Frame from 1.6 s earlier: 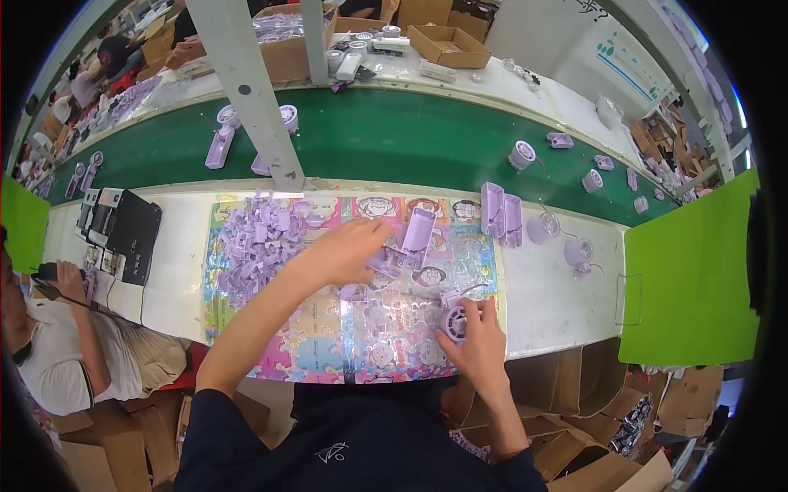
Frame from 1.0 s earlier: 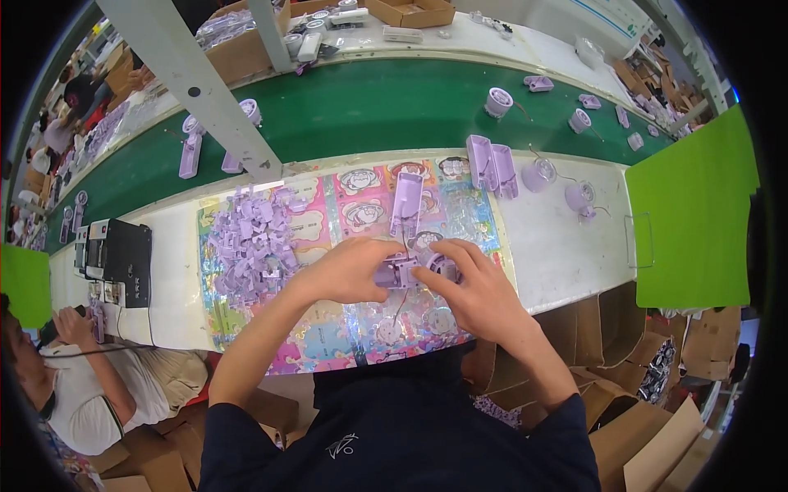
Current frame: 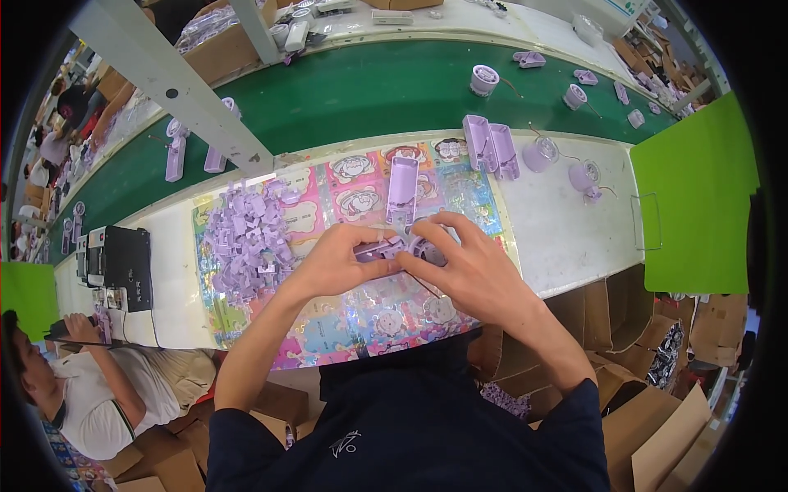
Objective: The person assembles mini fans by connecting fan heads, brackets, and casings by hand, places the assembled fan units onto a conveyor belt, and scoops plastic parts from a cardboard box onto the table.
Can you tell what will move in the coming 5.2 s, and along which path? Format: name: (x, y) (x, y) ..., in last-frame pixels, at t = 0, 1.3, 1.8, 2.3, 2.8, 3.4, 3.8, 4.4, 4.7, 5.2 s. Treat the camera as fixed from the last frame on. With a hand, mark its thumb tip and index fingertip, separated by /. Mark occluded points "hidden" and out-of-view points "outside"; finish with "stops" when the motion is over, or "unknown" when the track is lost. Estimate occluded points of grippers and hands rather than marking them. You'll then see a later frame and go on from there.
round purple fan head: (427, 250) (346, 77) (330, 73) (307, 74) stops
purple handle casing: (376, 251) (324, 121) (325, 113) (299, 110) stops
round purple fan head: (484, 80) (484, 80) (484, 80) (465, 57) (460, 88) (437, 273) (411, 287) (448, 291) (455, 259) (453, 262)
purple handle casing: (401, 188) (401, 188) (401, 188) (401, 188) (401, 188) (401, 188) (401, 188) (404, 181) (404, 205) (392, 248)
small purple bracket: hidden hidden (459, 233) (477, 236) (502, 239) (454, 256) (432, 275) (445, 262) (435, 261) (417, 258)
left hand: (394, 267)/(395, 238) (335, 106)/(326, 109) (323, 97)/(315, 100) (458, 88)/(467, 60) (443, 128)/(453, 92) (431, 293)/(452, 266) (421, 280)/(425, 267) (385, 210)/(417, 191) (387, 220)/(403, 190) (393, 266)/(399, 227)
right hand: (438, 271)/(410, 253) (377, 277)/(364, 258) (459, 250)/(467, 221) (477, 245)/(476, 236) (492, 240)/(500, 227) (452, 265)/(451, 244) (432, 282)/(436, 256) (445, 249)/(446, 223) (437, 282)/(446, 246) (452, 279)/(444, 236)

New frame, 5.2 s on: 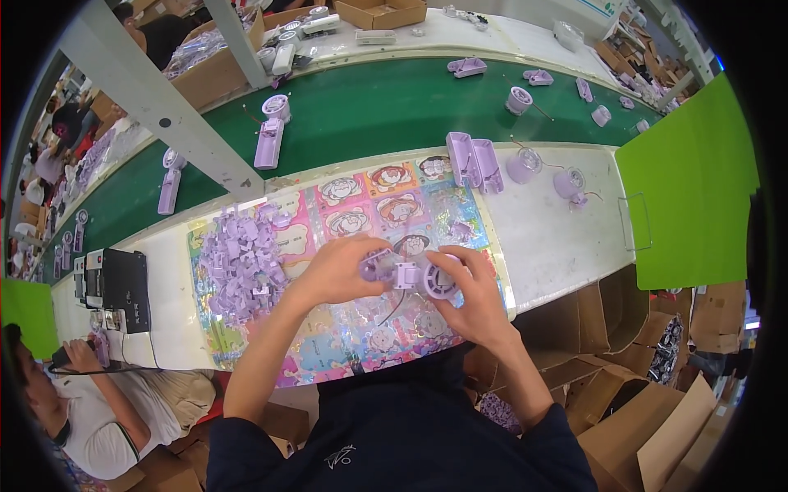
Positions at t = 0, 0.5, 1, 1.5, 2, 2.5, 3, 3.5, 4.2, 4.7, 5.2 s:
round purple fan head: (441, 278) (424, 279) (425, 262) (382, 113) (356, 94) (338, 94) stops
purple handle casing: (382, 267) (378, 280) (377, 268) (353, 146) (352, 131) (331, 126) stops
round purple fan head: (518, 101) (518, 101) (518, 101) (518, 101) (518, 101) (518, 101) (503, 100) (361, 171) (358, 228) (359, 258) (363, 243)
small purple bracket: (406, 276) (394, 280) (395, 264) (361, 128) (353, 114) hidden hidden hidden hidden hidden hidden
small purple bracket: hidden hidden hidden hidden hidden hidden hidden (414, 156) (374, 203) (365, 225) (378, 200)
left hand: (383, 284)/(388, 246) (388, 297)/(397, 263) (391, 280)/(399, 246) (367, 138)/(353, 124) (352, 117)/(342, 117) (439, 109)/(449, 90) (487, 119)/(493, 101) (352, 210)/(351, 164) (365, 242)/(354, 212) (340, 248)/(335, 240) (348, 208)/(349, 208)
right hand: (441, 294)/(431, 253) (439, 292)/(404, 259) (440, 274)/(416, 240) (454, 243)/(464, 224) (454, 242)/(463, 225) (360, 227)/(355, 215) (360, 219)/(349, 201) (387, 184)/(389, 167) (367, 222)/(364, 208) (357, 244)/(348, 226) (365, 214)/(358, 209)

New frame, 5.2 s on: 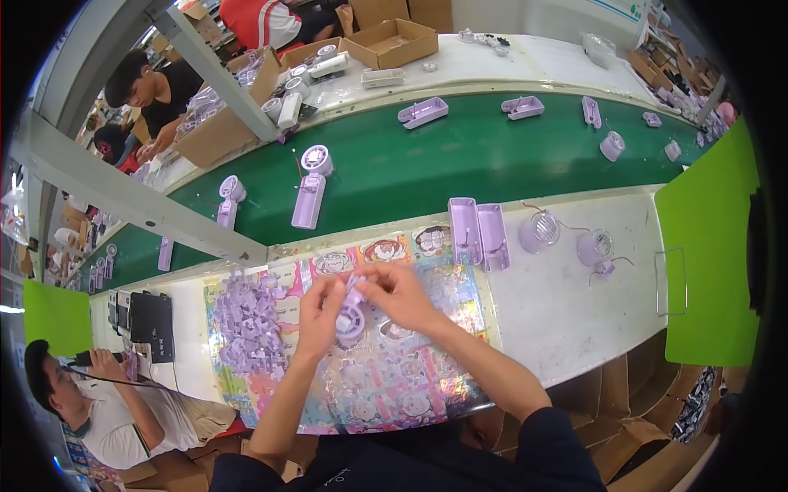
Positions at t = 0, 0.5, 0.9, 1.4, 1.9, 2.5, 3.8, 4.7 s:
round purple fan head: (348, 322) (366, 310) (372, 301) (358, 328) (420, 352) (373, 370) (265, 177) (265, 177)
purple handle casing: (422, 113) (422, 113) (410, 132) (310, 272) (345, 331) (353, 356) (332, 182) (289, 200)
small purple bracket: (356, 289) (379, 277) (391, 261) (346, 312) (400, 346) (367, 356) (349, 159) hidden
left hand: (339, 283)/(343, 282) (393, 137)/(385, 98) (392, 152)/(384, 121) (325, 300)/(306, 261) (347, 322)/(369, 301) (382, 355)/(389, 323) (348, 210)/(335, 195) (394, 318)/(395, 298)
right hand: (358, 289)/(354, 280) (366, 273)/(366, 273) (366, 276)/(373, 260) (371, 347)/(352, 326) (434, 353)/(435, 326) (417, 360)/(407, 340) (443, 297)/(450, 289) (409, 326)/(408, 299)

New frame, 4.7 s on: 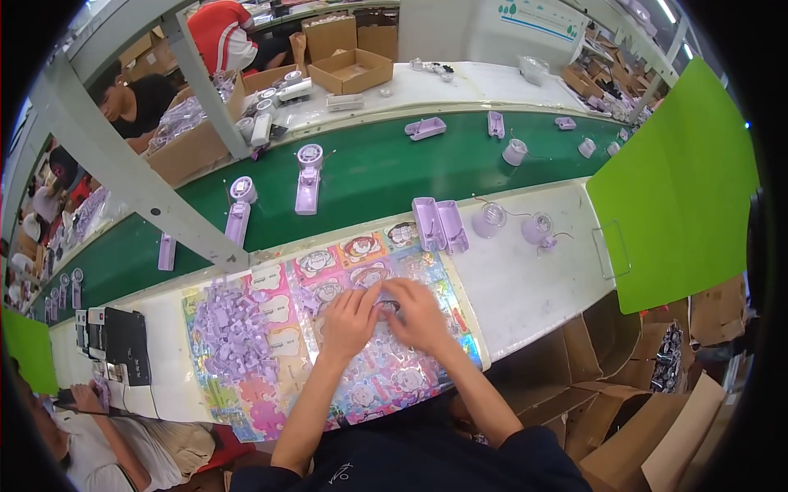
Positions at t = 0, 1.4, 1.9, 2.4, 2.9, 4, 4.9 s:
round purple fan head: (489, 219) (431, 278) (359, 348) (359, 364) (371, 375) (437, 342) (411, 318)
purple handle casing: (427, 224) (427, 224) (427, 224) (427, 224) (427, 224) (387, 269) (371, 310)
small purple bracket: hidden (460, 247) (392, 310) (374, 337) (380, 351) (418, 332) (387, 311)
left hand: (376, 305)/(376, 285) (394, 313)/(393, 291) (373, 355)/(357, 323) (373, 363)/(352, 340) (369, 354)/(370, 352) (385, 282)/(383, 255) (383, 326)/(384, 296)
right hand: (390, 311)/(387, 286) (464, 248)/(455, 244) (398, 315)/(393, 300) (377, 339)/(383, 331) (382, 356)/(385, 338) (431, 357)/(434, 325) (416, 329)/(393, 314)

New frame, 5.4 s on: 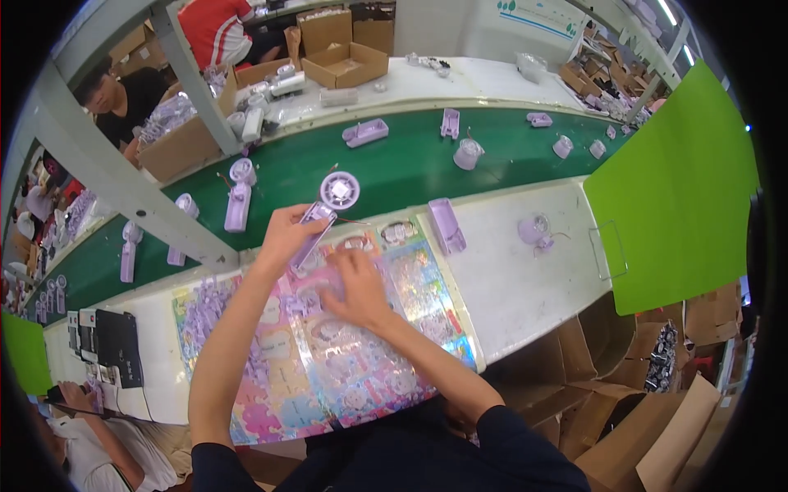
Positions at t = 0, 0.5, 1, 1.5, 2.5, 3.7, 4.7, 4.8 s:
round purple fan head: (340, 191) (286, 178) (255, 182) stops
purple handle casing: (310, 236) (278, 216) (249, 219) stops
round purple fan head: (468, 154) (468, 154) (468, 154) (468, 154) (468, 154) (359, 185) (313, 369) (311, 368)
purple handle casing: (364, 132) (364, 132) (364, 132) (366, 130) (393, 192) (386, 248) stops
purple handle casing: (451, 123) (451, 123) (451, 123) (451, 123) (413, 198) (416, 255) stops
small purple bracket: (323, 213) (284, 194) (280, 193) hidden hidden hidden hidden hidden
left hand: (328, 221)/(329, 215) (287, 196)/(283, 195) (275, 195)/(262, 181) (337, 150)/(341, 124) (379, 214)/(374, 197) (322, 224)/(315, 203) (311, 339)/(326, 336) (309, 338)/(326, 335)
right hand: (329, 285)/(337, 257) (311, 296)/(314, 281) (308, 294)/(312, 282) (308, 294)/(309, 283) (289, 316)/(292, 289) (300, 303)/(305, 293) (354, 344)/(351, 339) (350, 348)/(346, 345)

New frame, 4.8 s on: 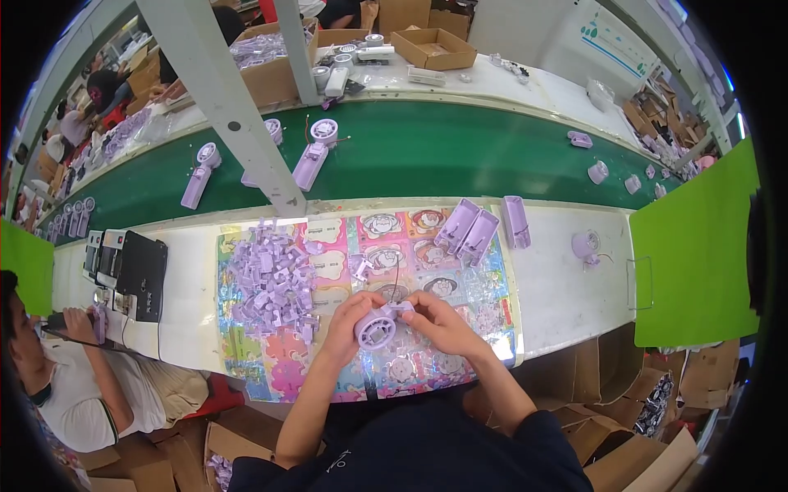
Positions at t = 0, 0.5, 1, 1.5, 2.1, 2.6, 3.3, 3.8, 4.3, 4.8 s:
round purple fan head: (376, 328) (379, 329) (391, 338) (456, 340) (481, 344) (486, 314) (490, 312) (448, 191) (372, 127) (359, 128)
purple handle casing: (457, 225) (457, 225) (457, 225) (457, 225) (433, 243) (425, 303) (426, 301) (396, 215) (344, 163) (344, 163)
small purple bracket: (404, 307) (401, 305) (405, 320) (464, 315) (450, 337) (443, 310) (446, 303) (410, 203) (353, 144) (348, 145)
left hand: (366, 300)/(381, 300) (366, 302)/(380, 301) (396, 328)/(399, 317) (441, 280)/(444, 271) (417, 257)/(418, 240) (412, 320)/(432, 279) (435, 318)/(438, 289) (411, 215)/(407, 201) (355, 144)/(350, 152) (351, 149)/(338, 153)
right hand: (406, 317)/(401, 313) (402, 313)/(395, 295) (404, 330)/(402, 310) (467, 312)/(463, 305) (454, 354)/(466, 326) (458, 325)/(469, 292) (468, 321)/(466, 290) outside (540, 332)/(533, 324) (573, 249)/(585, 227)

